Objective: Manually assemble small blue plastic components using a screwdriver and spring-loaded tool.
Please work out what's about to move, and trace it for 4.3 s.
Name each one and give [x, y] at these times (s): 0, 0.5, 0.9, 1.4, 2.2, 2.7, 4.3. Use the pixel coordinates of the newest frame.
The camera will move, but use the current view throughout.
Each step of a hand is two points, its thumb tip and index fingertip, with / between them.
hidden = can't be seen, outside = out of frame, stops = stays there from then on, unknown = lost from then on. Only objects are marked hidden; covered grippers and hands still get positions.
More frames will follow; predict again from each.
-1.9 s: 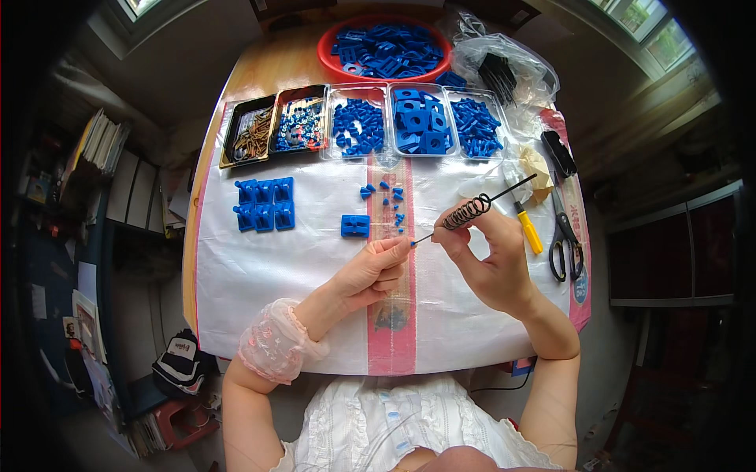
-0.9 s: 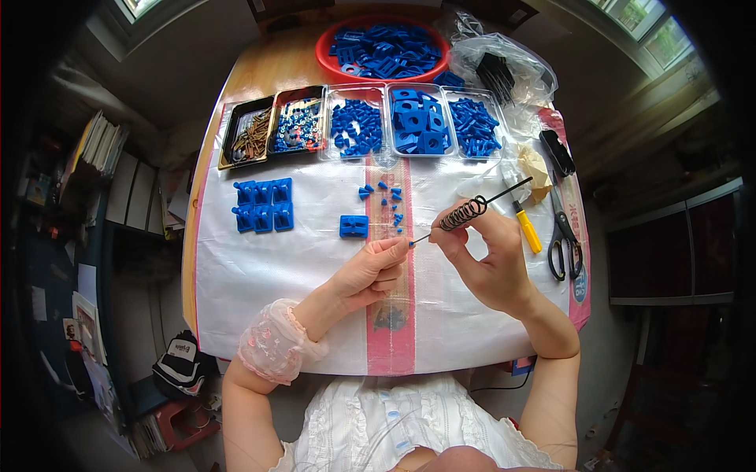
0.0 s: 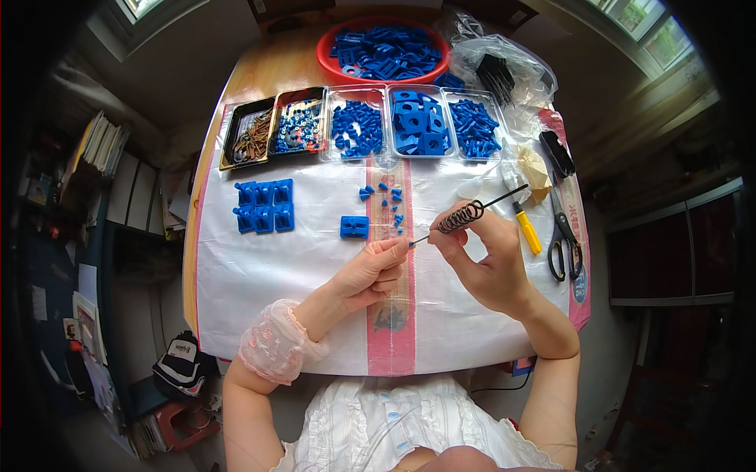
black coiled spring rod: [461, 216] [464, 216] [467, 216] [462, 215] [456, 221] [462, 198] [432, 233]
small blue plastic cap: [411, 245] [411, 245] hidden hidden [410, 244] [429, 233] [426, 254]
right hand: [435, 238]/[440, 235] [433, 239]/[441, 233] [434, 238]/[443, 231] [432, 237]/[441, 233] [430, 241]/[440, 238] [445, 222]/[452, 217] [510, 213]/[511, 204]

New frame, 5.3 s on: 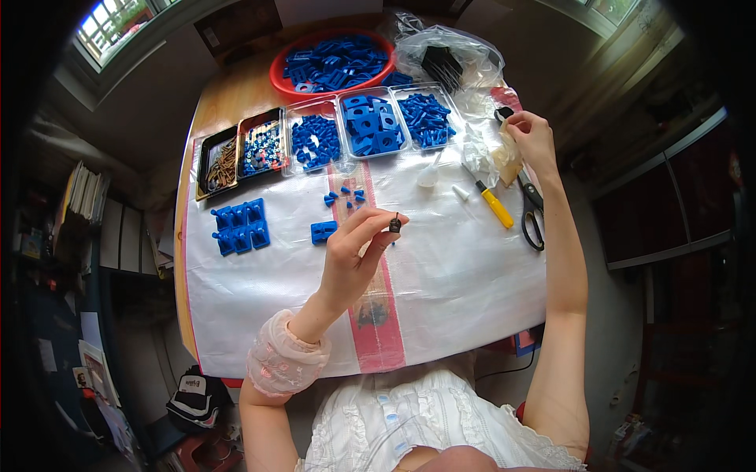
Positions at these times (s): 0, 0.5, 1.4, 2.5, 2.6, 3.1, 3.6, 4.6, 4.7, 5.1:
crumpled white tissue: [477, 159] [472, 155] [503, 123] [438, 242] [438, 244] [426, 240] [425, 236] [426, 246] [422, 249] [414, 256]
right hand: [508, 126]/[507, 120] [478, 151]/[484, 145] [524, 123]/[516, 123] [427, 233]/[429, 237] [425, 235]/[427, 237] [418, 244]/[416, 237] [417, 242]/[415, 237] [414, 248]/[415, 243] [410, 250]/[410, 245] [403, 254]/[403, 249]

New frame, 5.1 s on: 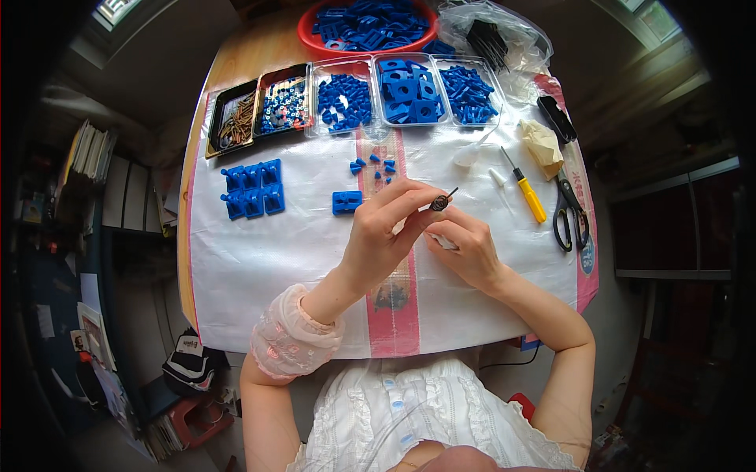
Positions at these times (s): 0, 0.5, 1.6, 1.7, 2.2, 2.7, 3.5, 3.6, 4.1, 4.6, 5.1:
crumpled white tissue: [445, 241] [446, 238] [469, 217] [470, 217] [450, 215] [447, 214] [448, 220] [446, 221] [452, 214] [446, 217] [449, 211]
right hand: [430, 235]/[432, 230] [429, 230]/[431, 224] [449, 216]/[447, 213] [450, 215]/[447, 210] [427, 217]/[421, 205] [430, 217]/[428, 203] [430, 224]/[438, 206] [427, 223]/[434, 205] [438, 216]/[443, 200] [429, 218]/[434, 202] [432, 218]/[436, 201]

